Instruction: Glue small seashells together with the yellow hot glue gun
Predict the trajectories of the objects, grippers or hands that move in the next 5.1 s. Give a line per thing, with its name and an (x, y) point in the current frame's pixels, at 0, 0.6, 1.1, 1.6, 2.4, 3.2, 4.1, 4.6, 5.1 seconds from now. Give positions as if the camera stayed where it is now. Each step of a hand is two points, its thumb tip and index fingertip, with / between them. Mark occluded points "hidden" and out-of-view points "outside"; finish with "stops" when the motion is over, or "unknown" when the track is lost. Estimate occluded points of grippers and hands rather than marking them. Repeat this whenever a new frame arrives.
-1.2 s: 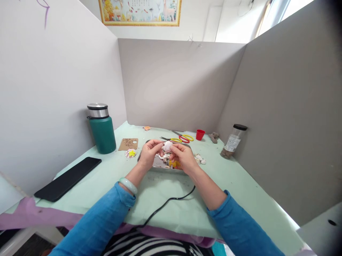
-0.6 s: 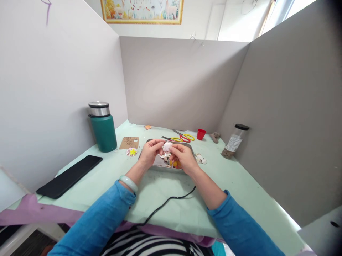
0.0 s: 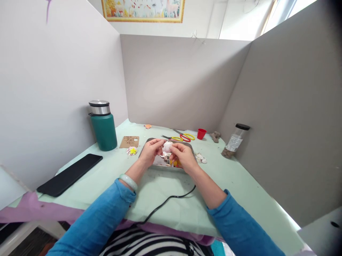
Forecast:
left hand: (164, 141)/(165, 143) (165, 143)/(166, 144) (166, 144)/(167, 145) (166, 144)/(167, 145) (165, 141)/(168, 143) (167, 144)/(167, 146) (170, 148)/(168, 149) (169, 145)/(171, 145) (169, 146)/(172, 142)

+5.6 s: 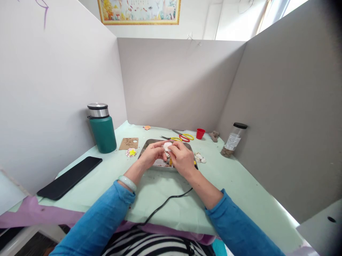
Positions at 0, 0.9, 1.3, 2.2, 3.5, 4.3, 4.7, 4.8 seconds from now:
left hand: (167, 149)/(170, 142) (171, 150)/(169, 152) (170, 151)/(169, 153) (169, 150)/(170, 148) (167, 147)/(167, 148) (167, 146)/(166, 147) (168, 147)/(170, 145) (168, 148)/(170, 144)

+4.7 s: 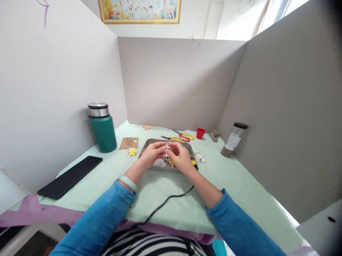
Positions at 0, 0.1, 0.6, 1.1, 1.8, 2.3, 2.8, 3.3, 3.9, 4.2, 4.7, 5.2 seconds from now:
right hand: (167, 150)/(167, 147) (167, 150)/(168, 146) (168, 150)/(173, 146) (167, 152)/(171, 146) (168, 152)/(171, 144) (170, 150)/(169, 148) (170, 149)/(170, 151) (172, 147)/(169, 145) stops

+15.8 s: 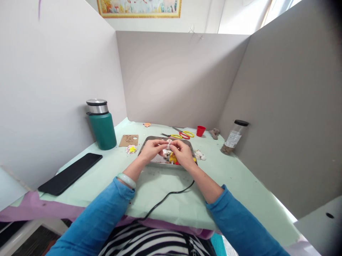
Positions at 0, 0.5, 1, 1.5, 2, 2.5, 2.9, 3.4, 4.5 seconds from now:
small white seashell piece: (168, 146) (168, 146) (168, 146) (168, 145) (168, 146) (167, 147) (166, 146) (161, 141) (154, 136)
yellow hot glue gun: (174, 158) (174, 158) (174, 158) (174, 158) (174, 158) (174, 158) (174, 158) (176, 157) (184, 141)
left hand: (169, 145)/(169, 144) (168, 146)/(169, 146) (168, 146)/(168, 146) (167, 145)/(167, 145) (166, 143)/(166, 144) (166, 143)/(165, 146) (165, 143)/(165, 145) (163, 138)/(162, 142) (154, 133)/(154, 136)
right hand: (171, 146)/(170, 146) (171, 145)/(171, 146) (171, 145)/(171, 146) (172, 144)/(172, 146) (172, 145)/(170, 146) (171, 146)/(170, 148) (170, 147)/(168, 145) (178, 154)/(181, 153) (181, 148)/(176, 148)

